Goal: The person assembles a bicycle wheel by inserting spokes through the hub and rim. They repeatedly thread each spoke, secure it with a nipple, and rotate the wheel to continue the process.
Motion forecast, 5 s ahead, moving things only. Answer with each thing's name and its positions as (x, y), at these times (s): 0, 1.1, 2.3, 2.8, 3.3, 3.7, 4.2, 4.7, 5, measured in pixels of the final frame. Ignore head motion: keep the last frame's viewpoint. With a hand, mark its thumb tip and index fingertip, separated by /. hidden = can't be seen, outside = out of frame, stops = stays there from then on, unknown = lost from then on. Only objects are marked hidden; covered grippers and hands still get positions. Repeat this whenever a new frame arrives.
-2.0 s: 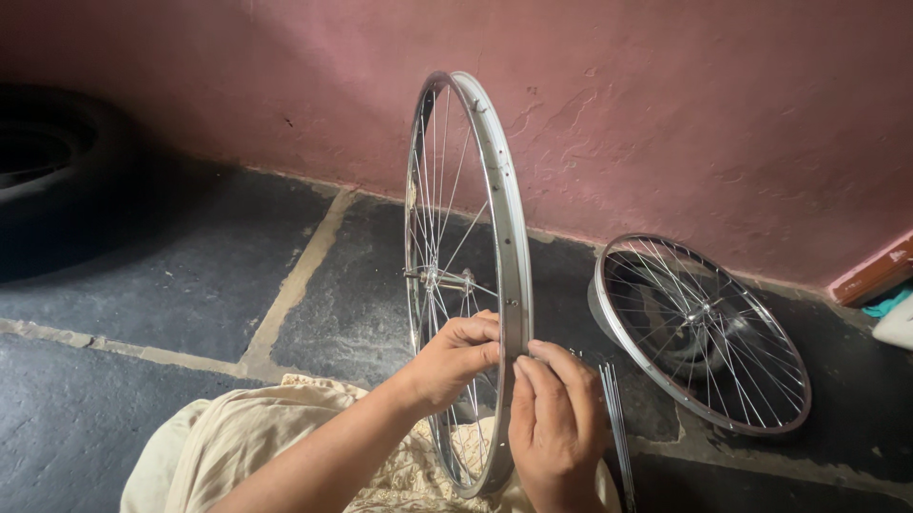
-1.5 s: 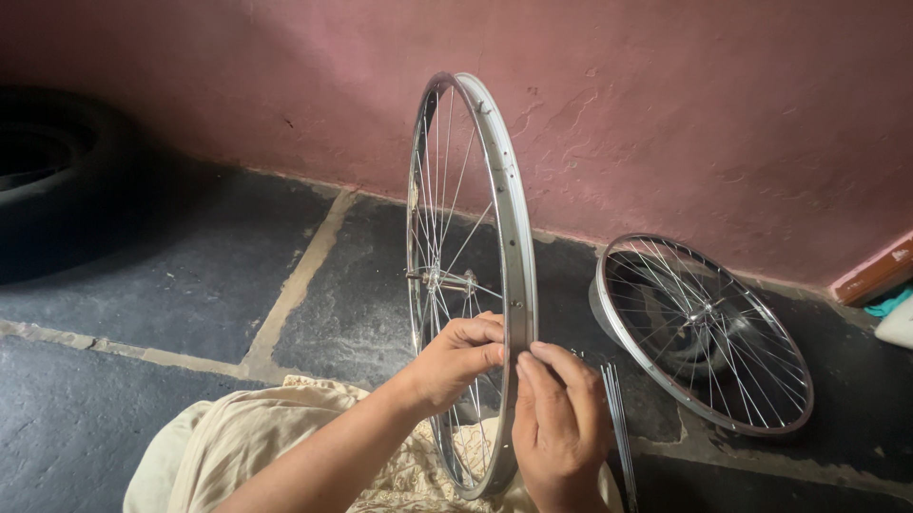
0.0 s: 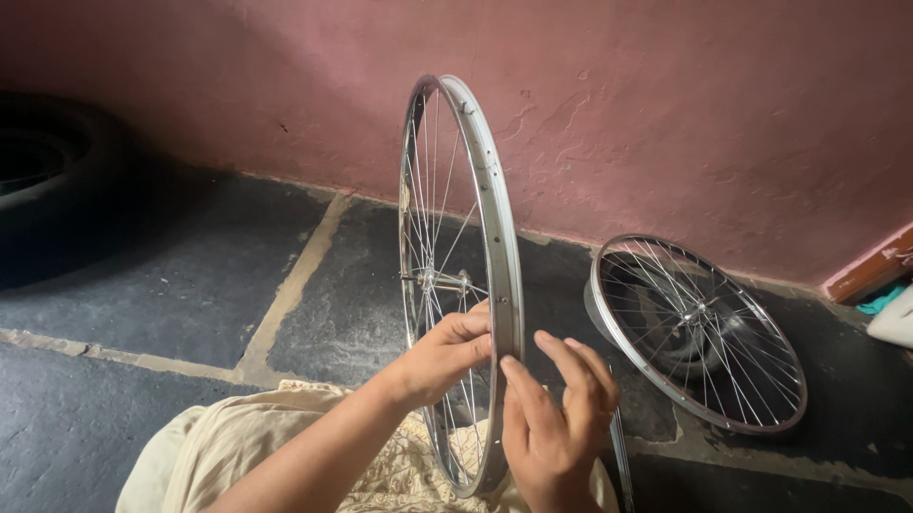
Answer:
left hand: (499, 345)/(516, 344) (498, 345)/(515, 344) (495, 350)/(514, 343) (491, 361)/(497, 357) (493, 371)/(499, 366) (499, 370)/(504, 369) (521, 434)/(522, 378) (514, 399)/(520, 393) (521, 399)/(521, 392)
right hand: (514, 378)/(512, 361) (471, 460)/(523, 422) (510, 371)/(512, 355) (497, 382)/(505, 370) (502, 385)/(503, 372) (503, 379)/(512, 370) (533, 295)/(531, 275) (498, 162)/(481, 148) (475, 184)/(484, 141)

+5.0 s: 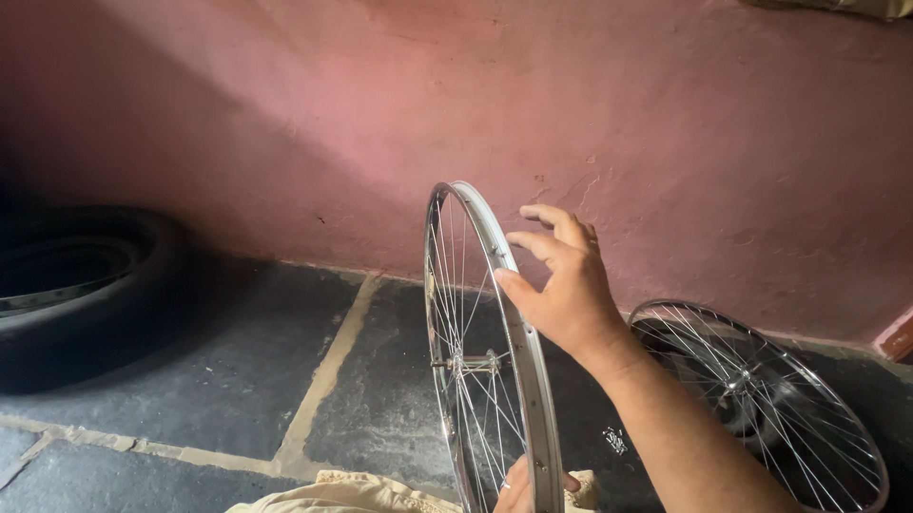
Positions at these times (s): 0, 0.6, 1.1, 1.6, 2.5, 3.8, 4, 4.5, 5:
partly laced silver bicycle wheel: (488, 363) (487, 364) (482, 364) (457, 342) (416, 329) (393, 342) stops
left hand: (563, 490)/(562, 482) (565, 490)/(563, 484) (539, 488)/(552, 461) (405, 427)/(397, 388) (352, 443)/(343, 365) (266, 486)/(272, 403) (271, 485)/(275, 405) (275, 485)/(279, 407) (281, 490)/(287, 413)
right hand: (501, 278)/(507, 240) (489, 305)/(495, 247) (528, 372)/(556, 306) (628, 504)/(645, 477) outside (619, 445)/(605, 439) (617, 444)/(603, 437) (617, 447)/(604, 440) (596, 435)/(583, 432)

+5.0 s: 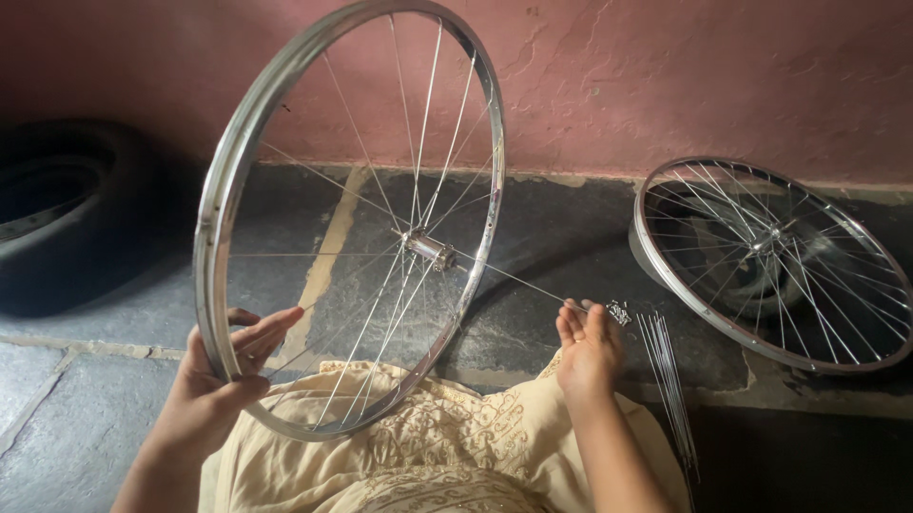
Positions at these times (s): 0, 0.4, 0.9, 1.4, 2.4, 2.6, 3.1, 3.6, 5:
partly laced silver bicycle wheel: (371, 232) (414, 240) (450, 245) (441, 250) (421, 247) (422, 246) (424, 247) (417, 248) (414, 243)
thin steel spoke: (511, 276) (434, 242) (404, 221) (400, 209) (371, 219) (365, 194) (393, 170) (418, 174) hidden
left hand: (267, 387)/(254, 318) (316, 400)/(314, 333) (311, 294)/(335, 261) (383, 191)/(385, 190) (336, 192)/(319, 192) (337, 158)/(318, 149) (434, 136)/(380, 129) (401, 143)/(420, 129) (341, 307)/(384, 246)
right hand: (601, 307)/(588, 305) (522, 264)/(528, 255) (468, 258)/(499, 232) (465, 261)/(507, 235) (457, 262)/(482, 240) (456, 260)/(472, 244) (452, 261)/(467, 247) (451, 261)/(463, 249) (598, 301)/(602, 287)

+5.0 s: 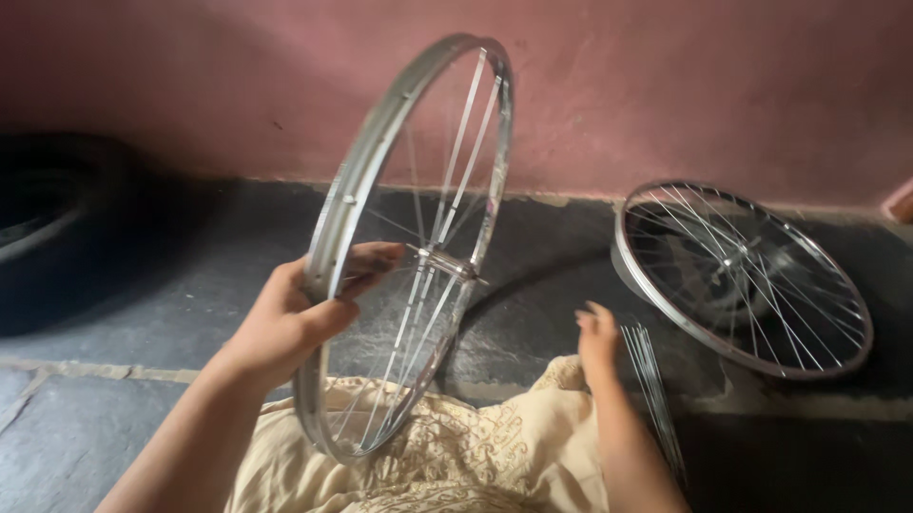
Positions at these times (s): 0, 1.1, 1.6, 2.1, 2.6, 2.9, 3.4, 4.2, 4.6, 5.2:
partly laced silver bicycle wheel: (417, 254) (384, 241) (439, 241) (463, 263) (465, 263) (464, 269) (446, 268) stops
left hand: (344, 316)/(387, 257) (305, 379)/(336, 344) (443, 354)/(448, 282) (475, 348)/(516, 306) (487, 335)/(501, 329) (491, 359)/(502, 352) (484, 315)/(491, 321) (496, 310)/(509, 305) (493, 311)/(504, 312) (491, 311)/(502, 309)
right hand: (584, 315)/(587, 301) (595, 342)/(593, 340) (527, 389)/(523, 383) (484, 476)/(482, 467) (502, 482)/(489, 471) (495, 482)/(486, 467) (563, 422)/(550, 406) (514, 325)/(508, 306) (506, 325)/(508, 312) (496, 336)/(495, 320)

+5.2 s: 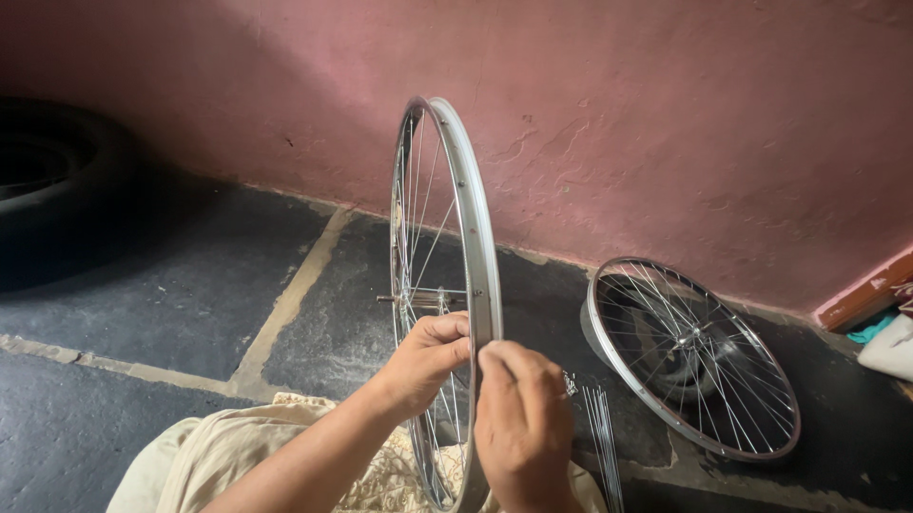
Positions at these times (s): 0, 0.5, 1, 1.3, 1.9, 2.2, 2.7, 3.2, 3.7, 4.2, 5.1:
partly laced silver bicycle wheel: (445, 299) (439, 299) (443, 299) (443, 299) (442, 299) (441, 300) (443, 300) (443, 300) (444, 298) (443, 293) (409, 281)
left hand: (476, 345)/(486, 345) (477, 339)/(491, 341) (478, 342)/(490, 347) (472, 350)/(484, 332) (471, 350)/(475, 343) (478, 346)/(493, 350) (480, 343)/(498, 336) (481, 353)/(494, 340) (475, 350)/(491, 328) (453, 314)/(477, 301) (342, 442)/(348, 397)
right hand: (483, 366)/(487, 350) (485, 374)/(481, 351) (462, 456)/(498, 421) (457, 471)/(484, 456) (453, 470)/(469, 453) (454, 474)/(463, 459) (455, 473)/(464, 458) (457, 473)/(462, 457) (457, 472)/(463, 456) (436, 457)/(458, 429) outside/(619, 507)

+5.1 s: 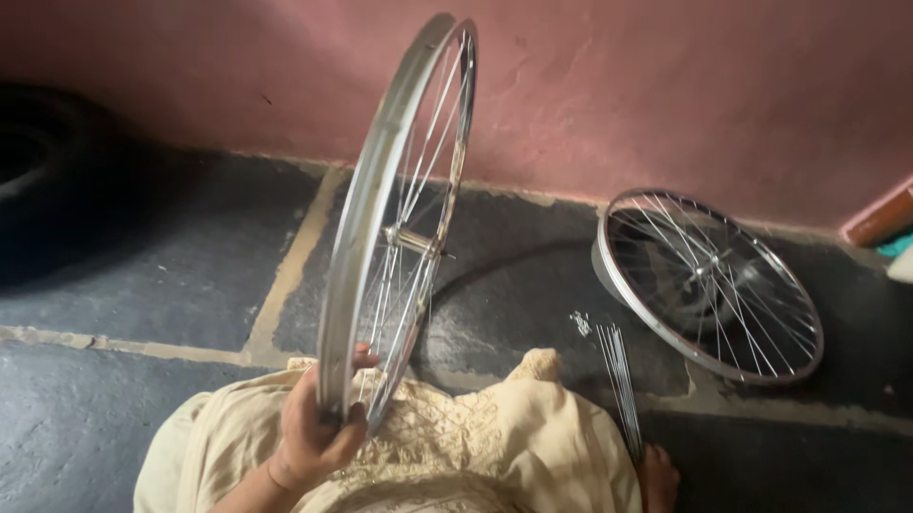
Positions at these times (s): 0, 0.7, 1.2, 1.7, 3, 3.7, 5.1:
partly laced silver bicycle wheel: (402, 237) (398, 242) (407, 245) (371, 232) (363, 237) (347, 233) (354, 233)
left hand: (353, 405)/(351, 362) (336, 347)/(327, 247) (300, 362)/(306, 266) (255, 346)/(231, 241) (229, 322)/(200, 233) (188, 340)/(170, 235) (205, 327)/(182, 230)
right hand: (626, 442)/(638, 434) (653, 438)/(657, 445) (627, 430)/(631, 435) (634, 439)/(641, 444) (599, 295)/(595, 290) (592, 301)/(592, 296) (584, 301)/(583, 294)

